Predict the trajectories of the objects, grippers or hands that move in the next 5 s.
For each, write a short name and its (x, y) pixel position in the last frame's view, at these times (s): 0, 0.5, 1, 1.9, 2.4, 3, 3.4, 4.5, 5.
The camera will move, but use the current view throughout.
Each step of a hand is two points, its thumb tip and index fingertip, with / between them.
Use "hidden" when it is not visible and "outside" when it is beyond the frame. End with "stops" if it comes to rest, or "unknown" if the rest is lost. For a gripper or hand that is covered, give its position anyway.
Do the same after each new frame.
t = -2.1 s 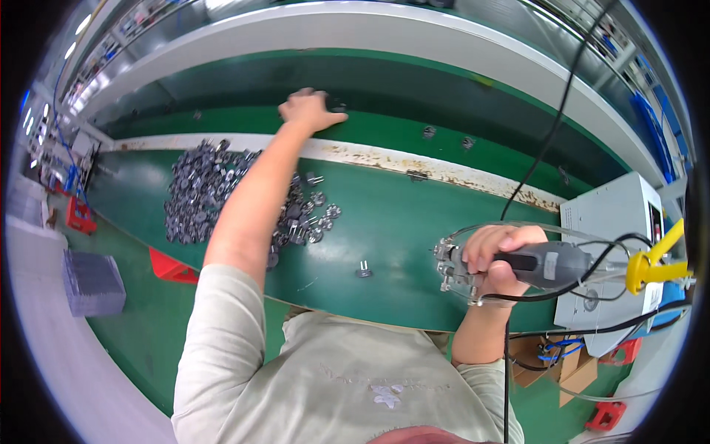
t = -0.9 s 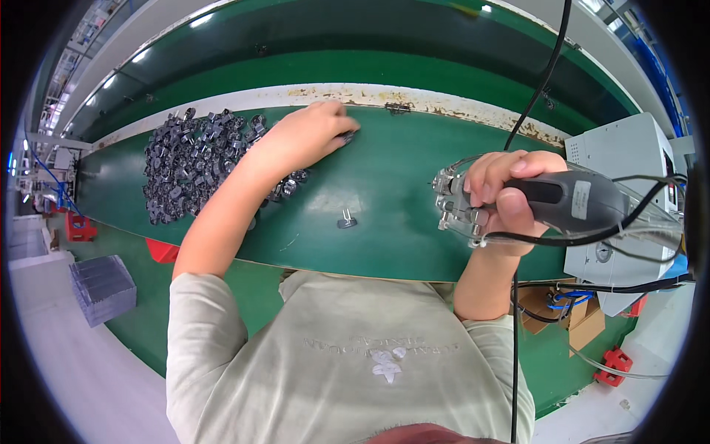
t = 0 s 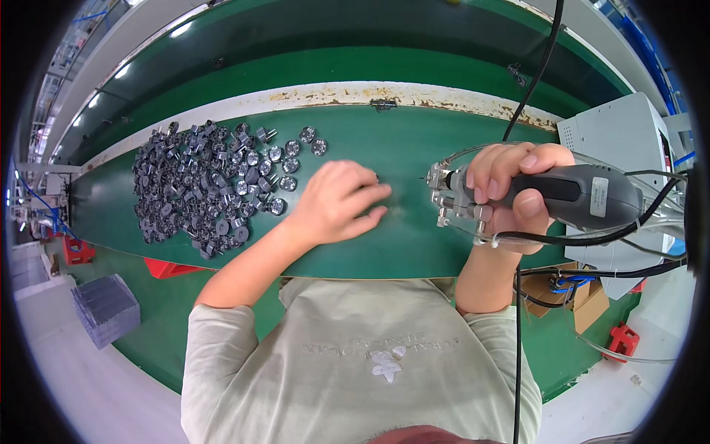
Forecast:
gray electric screwdriver: (557, 193) (541, 191) (523, 192) (513, 200) (516, 205) (505, 202) (495, 207) (526, 174) (546, 195)
black round plug: (374, 179) (397, 185) (390, 185) (382, 188) (377, 187) (371, 186) (366, 186) (282, 57) (282, 57)
black round plug: (518, 75) (518, 75) (518, 75) (518, 75) (518, 75) (518, 75) (518, 75) (395, 48) (370, 174)
left hand: (373, 205)/(384, 185) (395, 200)/(401, 174) (393, 200)/(396, 181) stops
right hand: (515, 207)/(532, 157) (464, 192)/(506, 163) (472, 200)/(498, 161) (449, 205)/(479, 169) (479, 220)/(500, 175) (455, 226)/(488, 176) (411, 220)/(441, 184) (460, 185)/(495, 153) (511, 225)/(517, 163)

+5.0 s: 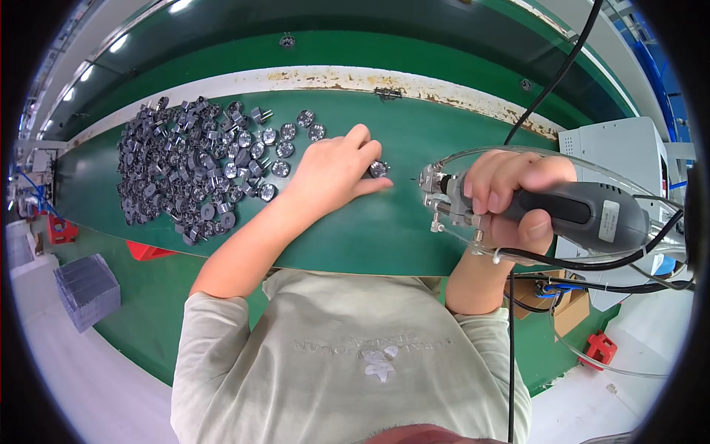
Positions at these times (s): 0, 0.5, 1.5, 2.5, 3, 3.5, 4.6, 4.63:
gray electric screwdriver: (560, 210) (542, 207) (521, 207) (528, 213) (519, 213) (562, 236) (565, 208) (560, 209)
black round plug: (378, 169) (376, 181) (368, 183) (363, 186) (358, 186) (380, 188) (311, 25) (311, 25)
black round plug: (526, 84) (526, 84) (526, 84) (526, 84) (526, 84) (526, 84) (390, 172) (391, 176)
left hand: (379, 187)/(370, 163) (381, 198)/(390, 177) (381, 195)/(387, 179) (381, 193)/(390, 177) (383, 194)/(391, 178) (381, 184)/(388, 169) (393, 192)/(391, 168) (391, 192)/(391, 167)
right hand: (524, 237)/(533, 174) (521, 237)/(508, 176) (445, 206)/(484, 170) (466, 218)/(493, 179) (445, 219)/(482, 183) (509, 254)/(516, 203) (521, 213)/(542, 175) (509, 213)/(533, 174)

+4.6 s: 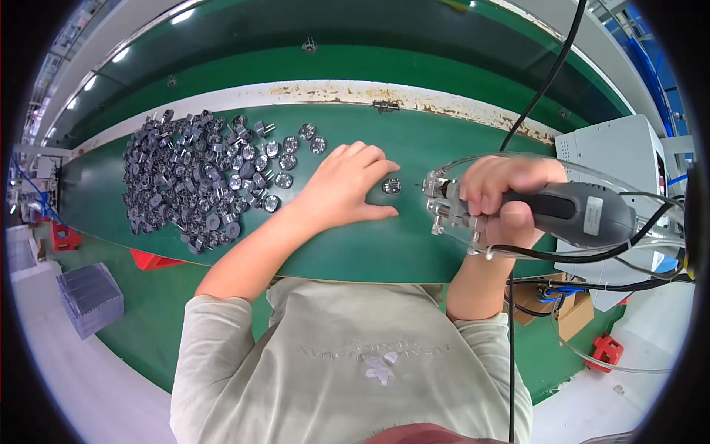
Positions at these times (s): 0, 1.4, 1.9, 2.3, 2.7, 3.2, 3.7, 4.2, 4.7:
gray electric screwdriver: (550, 208) (529, 232) (538, 237) (536, 239) (542, 229) (520, 201) (514, 199) (512, 200) (510, 184)
right hand: (500, 214)/(524, 176) (506, 264)/(516, 201) (522, 275)/(523, 210) (513, 279)/(525, 209) (520, 263)/(521, 196) (490, 219)/(500, 170) (487, 218)/(495, 168) (481, 219)/(490, 166) (443, 181)/(469, 161)

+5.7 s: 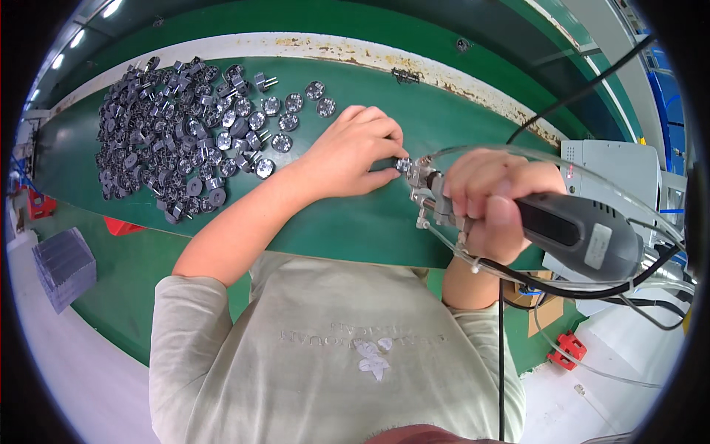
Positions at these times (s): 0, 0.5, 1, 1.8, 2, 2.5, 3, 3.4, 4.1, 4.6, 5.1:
gray electric screwdriver: (549, 222) (605, 270) (566, 185) (579, 224) (566, 228) (569, 231) (566, 227) (561, 216) (551, 215) (588, 250) (559, 226)
black round plug: (403, 165) (457, 84) outside stops
black round plug: hidden (375, 152) (375, 152) (375, 152) (411, 160) (406, 159) (411, 165) stops
black round plug: (463, 44) (463, 44) (429, 36) hidden hidden hidden hidden hidden hidden hidden hidden
left hand: (389, 171)/(402, 155) (389, 94)/(394, 76) (418, 44)/(433, 28) (397, 175)/(411, 146) (386, 173)/(404, 147) (397, 178)/(409, 153) (387, 176)/(399, 156) (390, 178)/(401, 159) stops
right hand: (498, 205)/(506, 180) (561, 283)/(578, 225) (499, 165)/(525, 153) (523, 195)/(558, 187) (514, 199)/(547, 190) (513, 210)/(550, 198) (507, 206)/(546, 193) (498, 196)/(536, 180) (477, 191)/(517, 176) (529, 238)/(546, 207) (508, 216)/(517, 190)

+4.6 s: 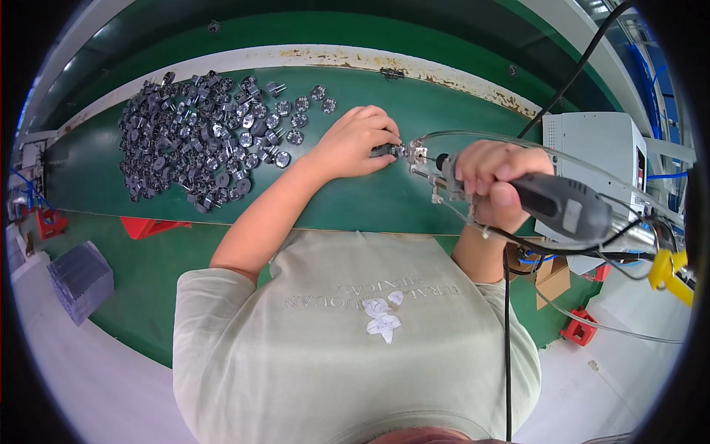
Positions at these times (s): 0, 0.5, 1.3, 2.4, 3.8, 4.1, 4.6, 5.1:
gray electric screwdriver: (536, 196) (512, 181) (494, 183) (533, 189) (515, 171) (515, 171) (499, 164) (530, 196)
black round plug: (397, 151) (394, 147) (392, 147) (193, 4) stops
black round plug: hidden hidden hidden (392, 140) (409, 142) (408, 142) (403, 146) (401, 151)
left hand: (389, 159)/(395, 145) (389, 159)/(396, 145) (388, 160)/(396, 146) (361, 149)/(390, 134) (389, 157)/(394, 142) stops
right hand: (483, 190)/(497, 167) (467, 176)/(476, 158) (430, 173)/(454, 161) (478, 182)/(501, 164) (462, 164)/(483, 149) (462, 166)/(483, 149) (431, 147)/(453, 139) (468, 180)/(491, 169)

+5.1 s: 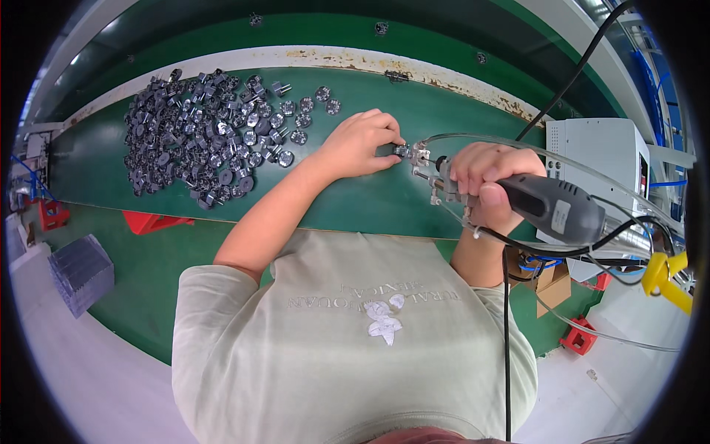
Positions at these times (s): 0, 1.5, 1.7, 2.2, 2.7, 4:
gray electric screwdriver: (530, 199) (552, 200) (524, 177) (512, 180) (532, 202) (514, 174)
black round plug: (402, 151) (400, 61) outside stops
black round plug: (480, 58) (480, 58) (480, 58) (480, 58) (414, 93) (402, 145)
left hand: (394, 161)/(397, 146) (383, 75)/(385, 60) (343, 31)/(335, 10) (407, 48)/(414, 25) (388, 112)/(392, 96) (392, 160)/(397, 143)
right hand: (469, 182)/(492, 171) (498, 188)/(515, 171) (471, 168)/(491, 155) (460, 171)/(483, 159) (482, 189)/(502, 175) (458, 163)/(480, 151)

